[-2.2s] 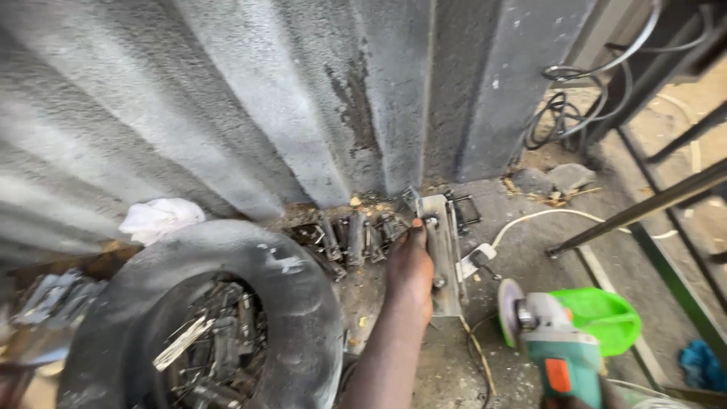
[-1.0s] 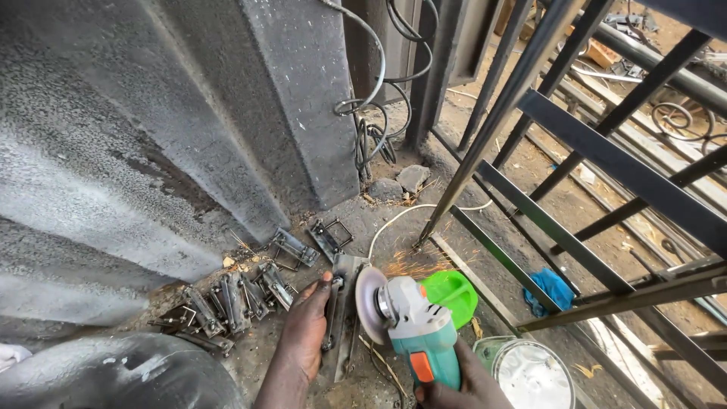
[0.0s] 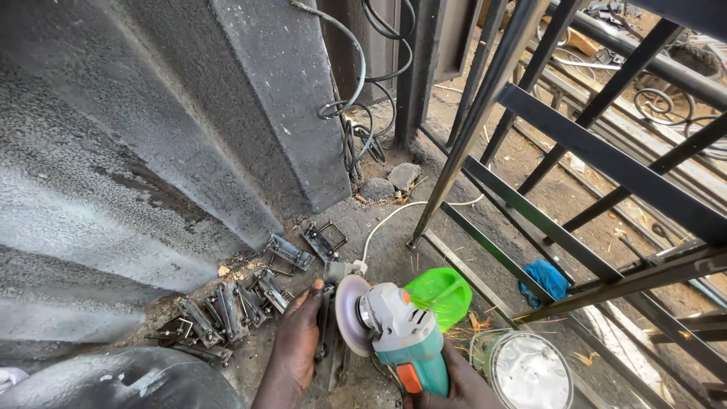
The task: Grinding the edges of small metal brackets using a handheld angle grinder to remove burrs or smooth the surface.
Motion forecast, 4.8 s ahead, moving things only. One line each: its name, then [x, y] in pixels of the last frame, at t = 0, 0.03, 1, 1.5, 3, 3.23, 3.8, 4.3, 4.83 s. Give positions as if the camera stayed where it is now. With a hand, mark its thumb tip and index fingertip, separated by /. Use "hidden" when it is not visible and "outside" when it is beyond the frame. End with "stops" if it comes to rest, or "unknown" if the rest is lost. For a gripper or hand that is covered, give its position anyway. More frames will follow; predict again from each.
teal and grey angle grinder: [402, 337] [401, 338] [411, 327] [402, 336] [388, 348] stops
long steel latch bracket: [332, 324] [330, 324] [325, 329] [325, 329] [326, 340] [324, 341] [319, 337] stops
left hand: [317, 285]/[329, 286] [318, 286]/[329, 287] [317, 284]/[323, 285] [316, 283]/[311, 286] [318, 312]/[335, 317] [310, 316]/[320, 312] [303, 317]/[303, 322] [304, 338]/[320, 330] [300, 319]/[316, 317]
right hand: [418, 389]/[430, 324] [420, 389]/[431, 325] [419, 381]/[414, 333] [421, 394]/[415, 336] [402, 392]/[409, 338] [402, 392]/[409, 342] [399, 403]/[402, 343] [401, 404]/[391, 342] [405, 407]/[390, 342]

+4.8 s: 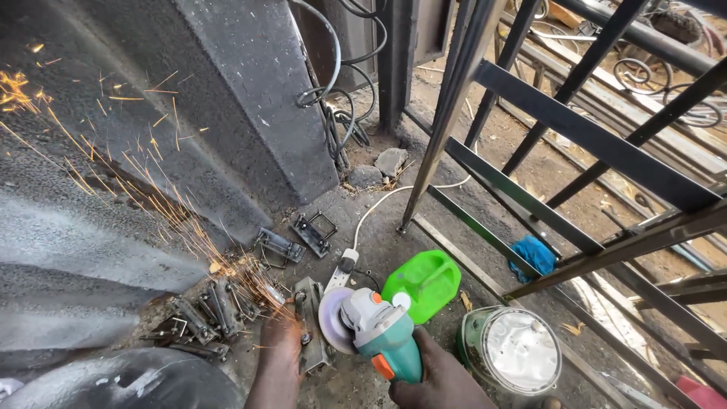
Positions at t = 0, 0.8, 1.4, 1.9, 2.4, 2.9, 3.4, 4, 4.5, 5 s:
teal and grey angle grinder: [376, 333] [374, 334] [376, 334] [377, 329] [392, 318] [385, 322] [384, 328] [384, 326] [394, 315] [404, 307]
long steel latch bracket: [310, 326] [300, 321] [290, 317] [282, 311] [297, 296] [295, 293] [288, 293] [292, 291] [283, 289] [292, 287]
left hand: [291, 311]/[307, 308] [277, 309]/[276, 307] [263, 305]/[283, 309] [254, 301]/[276, 305] [272, 278]/[289, 284] [283, 278]/[293, 294] [271, 278]/[280, 286] [277, 276]/[290, 288] [260, 278]/[267, 285] [271, 287]/[237, 295]
right hand: [394, 389]/[378, 328] [395, 392]/[389, 336] [396, 389]/[400, 333] [392, 390]/[398, 335] [403, 374]/[414, 324] [402, 384]/[412, 334] [405, 389]/[412, 341] [405, 385]/[411, 331] [409, 373]/[424, 334] [416, 363]/[431, 324]

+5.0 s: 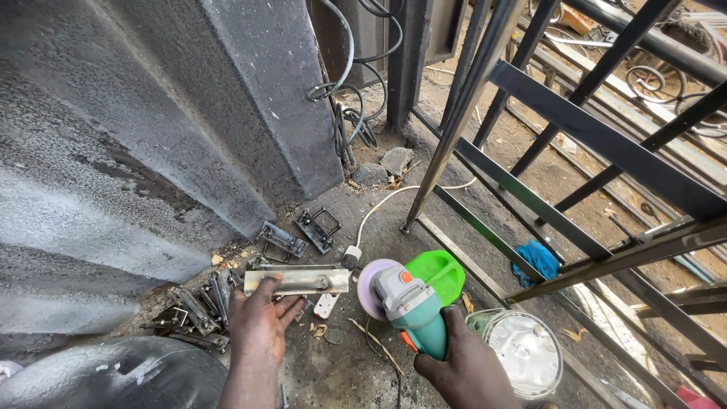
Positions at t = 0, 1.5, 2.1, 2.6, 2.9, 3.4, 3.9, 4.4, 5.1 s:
teal and grey angle grinder: [409, 304] [403, 312] [412, 302] [417, 293] [414, 296] [430, 284] [437, 279] [416, 293] [415, 294]
long steel latch bracket: [296, 281] [336, 271] [334, 270] [332, 280] [321, 277] [275, 276] [330, 309] [356, 338] [358, 344]
left hand: [276, 280]/[241, 286] [302, 268]/[303, 264] [296, 269]/[292, 269] [301, 270]/[306, 267] [281, 270]/[291, 268] [266, 265]/[254, 260] [332, 296]/[331, 283] [370, 316]/[355, 300] [374, 325]/[370, 332]
right hand: [419, 361]/[435, 323] [413, 363]/[418, 316] [418, 356]/[430, 319] [429, 352]/[448, 312] [425, 353]/[445, 317] [432, 338]/[456, 308] [437, 330]/[461, 300] [426, 348]/[446, 320] [426, 350]/[446, 321]

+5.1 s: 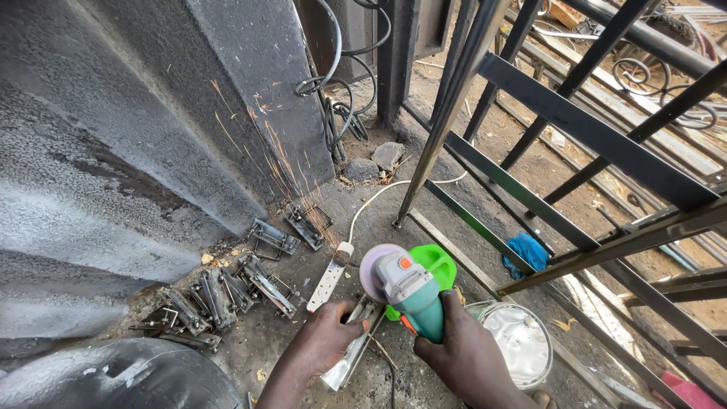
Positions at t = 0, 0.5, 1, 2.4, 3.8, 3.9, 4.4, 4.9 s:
teal and grey angle grinder: [408, 290] [411, 291] [427, 278] [393, 312] [437, 273] stops
long steel latch bracket: [351, 341] [351, 338] [349, 313] [333, 289] [335, 296] [332, 301] [315, 297] [289, 292]
left hand: [367, 321]/[363, 329] [364, 314]/[349, 298] [335, 279]/[353, 305] [267, 267]/[336, 276] [354, 329]/[324, 294] [347, 305]/[321, 291] [336, 314]/[302, 277] [311, 311]/[276, 269]
right hand: [420, 345]/[439, 315] [419, 344]/[438, 316] [427, 329]/[452, 300] [414, 369]/[411, 324] [431, 317]/[452, 292] stops

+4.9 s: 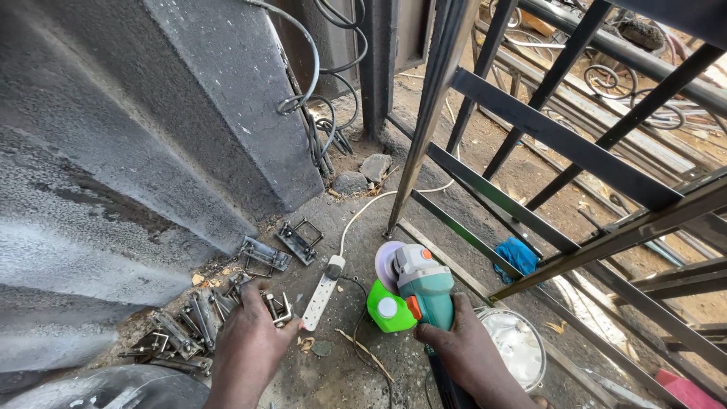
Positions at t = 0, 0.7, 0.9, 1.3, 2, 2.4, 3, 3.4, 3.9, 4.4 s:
teal and grey angle grinder: [421, 282] [411, 287] [399, 292] [402, 292] [361, 327] [365, 326] [364, 329] [381, 306] [389, 301] [368, 331]
long steel latch bracket: [276, 309] [245, 300] [246, 278] [253, 290] [275, 306] [289, 308] [281, 305] [318, 318] [325, 329] [292, 322]
left hand: [299, 326]/[263, 286] [178, 286]/[199, 297] [203, 284]/[209, 271] [221, 282]/[229, 278] [232, 280]/[241, 276] [251, 277]/[267, 279] [244, 278]/[257, 276] [278, 280]/[296, 277] [295, 286]/[304, 283] [261, 281]/[271, 280]
right hand: [417, 330]/[436, 303] [408, 336]/[427, 309] [400, 344]/[416, 312] [403, 344]/[423, 316] [380, 387]/[393, 336] [387, 383]/[393, 334] [392, 387]/[399, 337] [394, 366]/[409, 328] [401, 357]/[411, 315] [386, 387]/[385, 323]

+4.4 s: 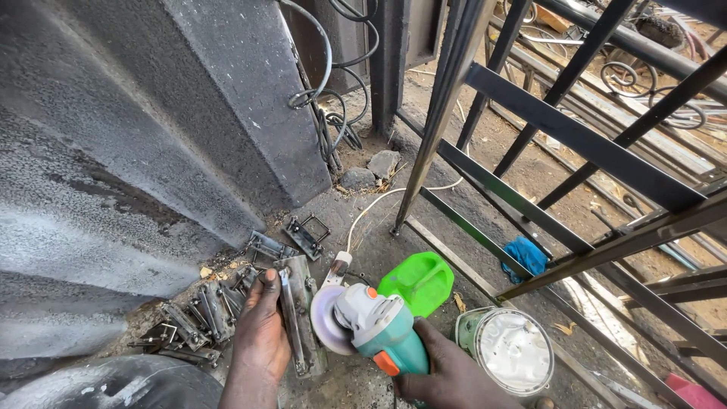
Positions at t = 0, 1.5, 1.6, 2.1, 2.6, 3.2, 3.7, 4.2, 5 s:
long steel latch bracket: [300, 317] [295, 324] [305, 328] [304, 341] [306, 339] [304, 337] [306, 340] [296, 327] [293, 303]
left hand: [269, 276]/[279, 275] [272, 281]/[280, 275] [283, 281]/[291, 277] [286, 302]/[296, 305] [281, 306]/[288, 295] [290, 309]/[300, 304] [282, 307]/[291, 307] [270, 308]/[283, 305] [265, 270]/[274, 288]
right hand: [394, 385]/[393, 321] [391, 390]/[382, 329] [387, 382]/[381, 325] [389, 390]/[382, 327] [385, 389]/[378, 325] [388, 386]/[377, 326] [386, 387]/[377, 327] [385, 389]/[374, 329] [394, 375]/[403, 327]

